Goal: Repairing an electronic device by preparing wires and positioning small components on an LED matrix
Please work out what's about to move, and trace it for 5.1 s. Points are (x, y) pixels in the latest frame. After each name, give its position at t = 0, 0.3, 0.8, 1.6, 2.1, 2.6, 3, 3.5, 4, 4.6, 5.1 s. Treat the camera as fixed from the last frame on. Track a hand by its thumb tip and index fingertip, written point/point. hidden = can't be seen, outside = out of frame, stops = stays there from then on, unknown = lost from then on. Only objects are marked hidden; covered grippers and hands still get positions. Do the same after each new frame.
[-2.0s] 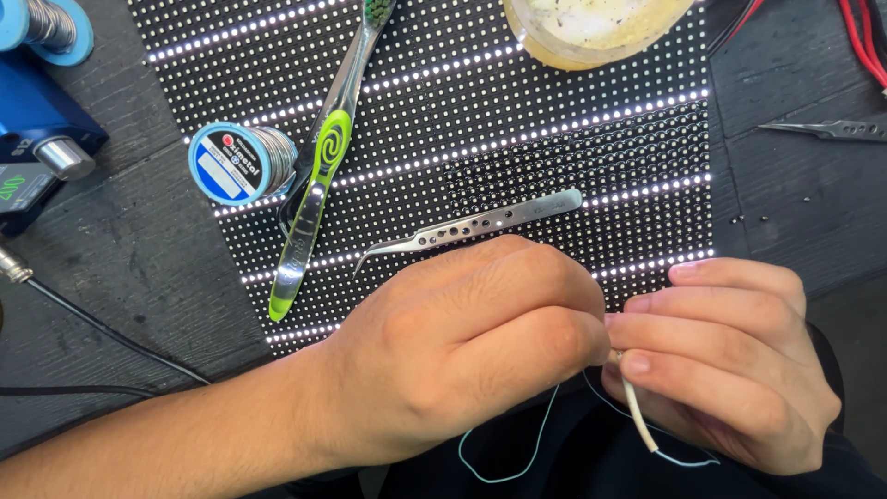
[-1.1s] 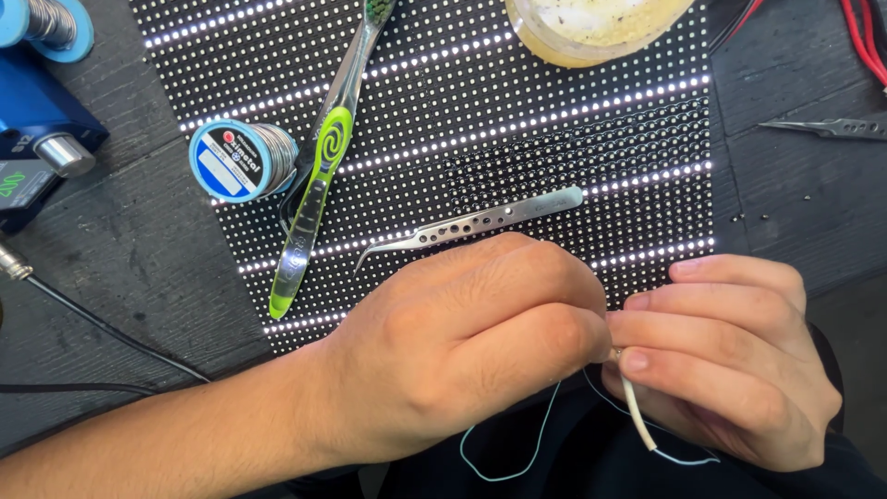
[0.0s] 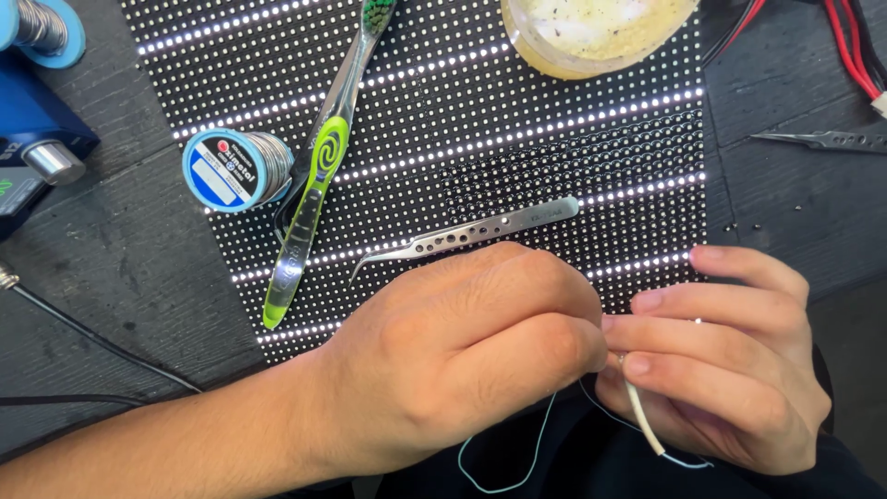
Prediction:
white-sleeved probe with thin blue wire: (462, 452) (457, 446) (486, 427) (517, 408) (514, 412) (514, 413) (512, 415) (506, 418) (505, 417) (491, 430) (485, 433)
white-sleeved probe with thin blue wire: (642, 419) (649, 408) (669, 393) (677, 392) (673, 395) (671, 397) (670, 397) (670, 396) (667, 400) (660, 405) (655, 407)
left hand: (579, 338)/(587, 352) (577, 337)/(586, 344) (593, 325)/(610, 335) (616, 313)/(626, 323) (614, 319)/(623, 322) (616, 319)/(625, 326) (610, 317)/(620, 323) (611, 316)/(620, 328) (608, 322)/(624, 328) (605, 326)/(614, 336) (598, 333)/(611, 343)
right hand: (595, 379)/(643, 368) (597, 365)/(641, 357) (607, 340)/(655, 341) (635, 352)/(665, 341) (628, 355)/(661, 343) (625, 353)/(659, 344) (624, 352)/(657, 345) (617, 349)/(661, 343) (625, 356)/(655, 347) (610, 359)/(649, 351) (613, 365)/(648, 352)

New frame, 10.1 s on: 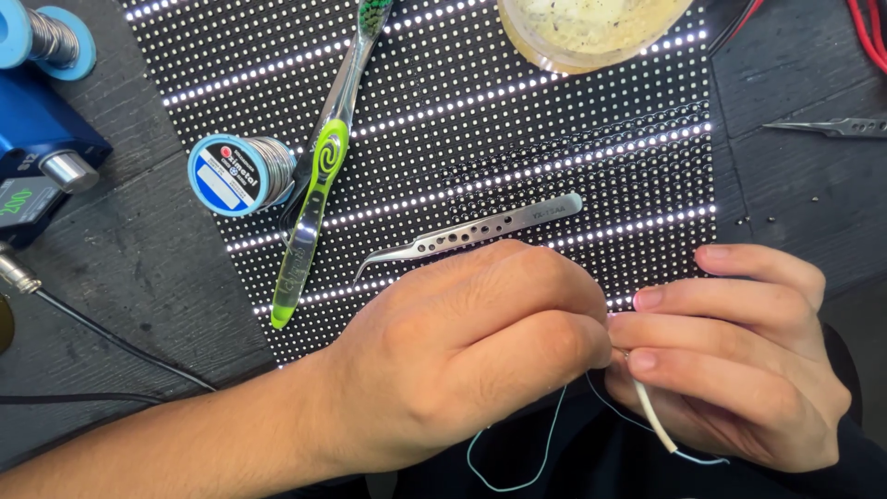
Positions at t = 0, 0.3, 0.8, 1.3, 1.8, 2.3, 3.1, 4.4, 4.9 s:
left hand: (583, 336)/(594, 347) (586, 338)/(596, 351) (582, 336)/(593, 347) (587, 342)/(598, 348) (585, 340)/(594, 346) (589, 350)/(597, 351) (583, 341)/(594, 350) (593, 351)/(598, 353) (597, 356)/(607, 359)

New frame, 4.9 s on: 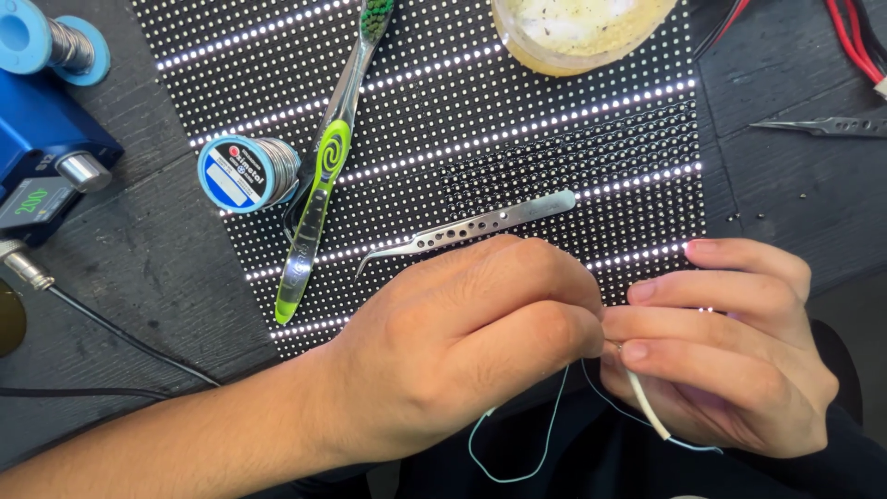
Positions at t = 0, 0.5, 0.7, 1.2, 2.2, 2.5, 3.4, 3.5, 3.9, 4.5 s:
white-sleeved probe with thin blue wire: (477, 427) (499, 371) (497, 319) (517, 280) (675, 312) (612, 127) (566, 177) stops
white-sleeved probe with thin blue wire: (644, 406) (706, 434) (709, 440) (649, 437) hidden hidden (781, 116) (781, 116) (781, 116) hidden
curved perforated steel tweezers: (467, 229) (467, 229) (467, 229) (467, 229) (467, 229) (467, 229) (467, 229) (467, 229) (454, 252) (461, 388)
left hand: (577, 331)/(589, 337) (607, 346)/(620, 351) (577, 322)/(569, 334) (470, 320)/(461, 321) outside outside (365, 422)/(409, 452) (306, 389)/(364, 412) (293, 326)/(344, 335) (547, 355)/(531, 354)
right hand: (597, 358)/(639, 351) (654, 367)/(716, 389) (648, 381)/(710, 400) (598, 379)/(648, 399) unknown

